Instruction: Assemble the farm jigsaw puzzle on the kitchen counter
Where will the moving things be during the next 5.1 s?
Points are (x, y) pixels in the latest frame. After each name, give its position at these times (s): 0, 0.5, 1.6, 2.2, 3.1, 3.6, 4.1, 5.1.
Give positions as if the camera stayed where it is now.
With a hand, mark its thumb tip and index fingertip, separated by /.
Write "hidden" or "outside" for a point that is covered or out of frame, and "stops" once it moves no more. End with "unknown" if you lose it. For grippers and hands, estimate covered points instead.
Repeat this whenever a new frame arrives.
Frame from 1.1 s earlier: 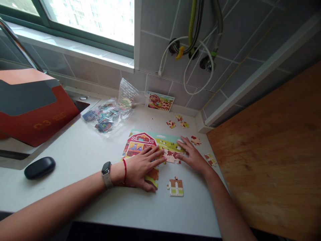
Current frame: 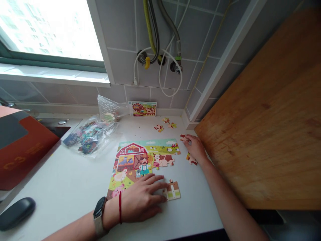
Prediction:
brown and green fence puzzle piece: (173, 191) (173, 191) (173, 191) (173, 191) (173, 191) (174, 200) (179, 213) (179, 213)
pink cow body puzzle piece: (185, 139) (178, 143) (178, 158) (178, 157) (181, 140) stops
cow rear and grass puzzle piece: (191, 159) (191, 159) (191, 159) (191, 159) (189, 159) (178, 153) (150, 175) (160, 171)
left hand: (161, 212)/(167, 203) (161, 203)/(166, 197) (159, 203)/(166, 198) (159, 202)/(165, 198) (159, 200)/(164, 198) (163, 210)/(164, 207) (167, 223)/(167, 218) (166, 223)/(167, 218)
right hand: (184, 140)/(182, 137) (177, 146)/(177, 138) (177, 165)/(175, 155) (176, 151)/(177, 147) (189, 156)/(191, 149) (179, 156)/(178, 154) (158, 170)/(155, 164) (169, 160)/(168, 155)

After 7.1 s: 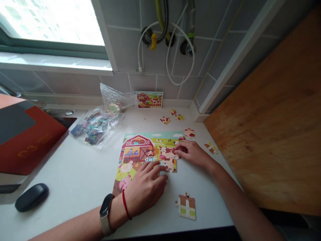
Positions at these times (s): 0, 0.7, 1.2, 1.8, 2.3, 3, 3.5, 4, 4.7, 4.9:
cow rear and grass puzzle piece: (170, 165) (177, 166) (180, 169) (197, 127) (195, 127) hidden hidden (194, 127) stops
yellow spotted cow puzzle piece: (166, 120) (166, 120) (166, 120) (166, 120) (166, 120) (166, 119) (168, 120) (186, 155) stops
left hand: (163, 181)/(168, 180) (166, 189)/(173, 182) (167, 194)/(174, 185) (168, 193)/(175, 186) (167, 191)/(173, 188) (169, 197)/(167, 199) (169, 196)/(169, 196) stops
right hand: (175, 151)/(175, 152) (176, 163)/(173, 158) (178, 164)/(180, 161) (200, 127)/(201, 125) (192, 131)/(192, 131) (165, 123)/(167, 120) (167, 126)/(170, 119) (189, 162)/(187, 149) (189, 158)/(187, 156) (189, 158)/(187, 154)

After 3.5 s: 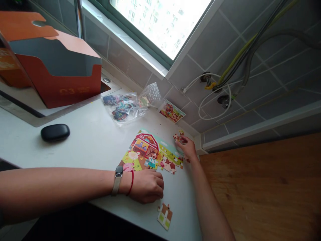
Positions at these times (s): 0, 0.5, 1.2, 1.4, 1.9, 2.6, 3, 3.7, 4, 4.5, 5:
brown and green fence puzzle piece: (165, 216) (165, 216) (165, 216) (165, 216) (165, 216) (165, 216) (165, 216) (165, 216) (166, 217) (164, 212) (164, 204)
yellow spotted cow puzzle piece: (178, 138) (178, 174) (178, 173) stops
left hand: (158, 199)/(159, 200) (160, 198)/(160, 201) (160, 198)/(160, 201) (160, 198)/(160, 201) (160, 198)/(159, 201) (160, 198)/(159, 202) (158, 199)/(157, 201) (157, 208)/(161, 208) (151, 229)/(167, 221) (146, 238)/(164, 222) (162, 204)/(161, 207)
right hand: (176, 142)/(179, 137) (180, 181)/(182, 170) (182, 178)/(181, 175) (182, 178)/(181, 174) (183, 176)/(180, 171) (178, 176)/(175, 170) (196, 167)/(194, 164) (188, 161)/(187, 157) (193, 162)/(192, 157) (198, 162)/(197, 159) (197, 162)/(195, 158)

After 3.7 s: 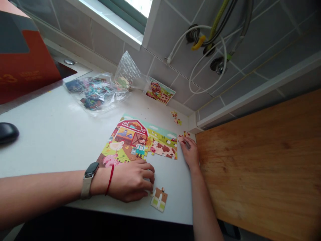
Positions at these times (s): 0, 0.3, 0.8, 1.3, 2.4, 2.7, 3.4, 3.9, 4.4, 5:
brown and green fence puzzle piece: (160, 199) (161, 199) (159, 194) (157, 188) (158, 169) (167, 165) (173, 164) (173, 173) (173, 183) (173, 183)
left hand: (147, 194)/(151, 194) (142, 216)/(159, 205) (139, 224)/(157, 205) (153, 189)/(152, 193) (150, 166)/(149, 167) (151, 167)/(153, 163) (150, 169)/(154, 168) (151, 155)/(157, 155) (152, 156)/(157, 158) (152, 165)/(156, 167)
right hand: (182, 141)/(182, 137) (187, 141)/(186, 137) (193, 141)/(191, 137) (192, 141)/(190, 137) (164, 164)/(162, 158) (169, 163)/(166, 159) (175, 160)/(174, 159) (175, 175)/(175, 170) (180, 154)/(180, 156) (179, 142)/(181, 137)

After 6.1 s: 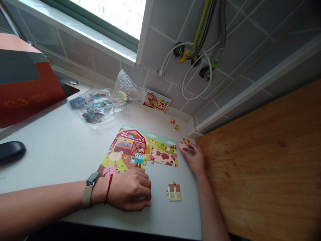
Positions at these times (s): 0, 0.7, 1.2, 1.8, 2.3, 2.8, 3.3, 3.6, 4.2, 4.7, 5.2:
pink cow body puzzle piece: (184, 145) (163, 157) (167, 160) (169, 160) (168, 158) (168, 156) (165, 161) (166, 161) (161, 164) (172, 160) (162, 169)
left hand: (149, 203)/(144, 203) (149, 204)/(144, 204) (149, 199)/(142, 201) (149, 201)/(142, 201) (149, 200)/(141, 201) (149, 199)/(142, 200) (150, 200)/(142, 200) (150, 200)/(142, 201) (151, 204)/(145, 203) (150, 204)/(146, 204) (149, 198)/(151, 193)
right hand: (182, 148)/(187, 143) (162, 162)/(163, 148) (162, 162)/(162, 152) (165, 162)/(165, 150) (172, 153)/(171, 152) (164, 156)/(167, 146) (167, 159)/(168, 151) (164, 164)/(164, 151) (165, 161)/(162, 156) (174, 156)/(175, 155) (165, 167)/(164, 163)

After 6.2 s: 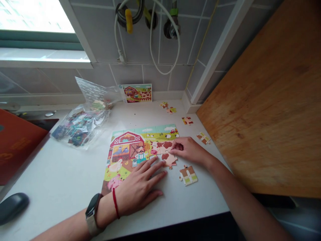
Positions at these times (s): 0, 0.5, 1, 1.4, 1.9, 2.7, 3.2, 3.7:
cow rear and grass puzzle piece: (188, 120) (188, 120) (188, 120) (188, 120) (187, 121) (189, 127) (186, 134) (181, 155)
left hand: (161, 193)/(167, 174) (161, 192)/(167, 175) (161, 195)/(166, 188) (160, 194)/(165, 194) (161, 197)/(164, 198) stops
right hand: (170, 152)/(172, 152) (172, 143)/(174, 146) (187, 126)/(187, 130) (204, 118)/(203, 116) (184, 126)/(187, 119) (186, 122)/(187, 119) (183, 132)/(182, 125) (179, 153)/(185, 149)

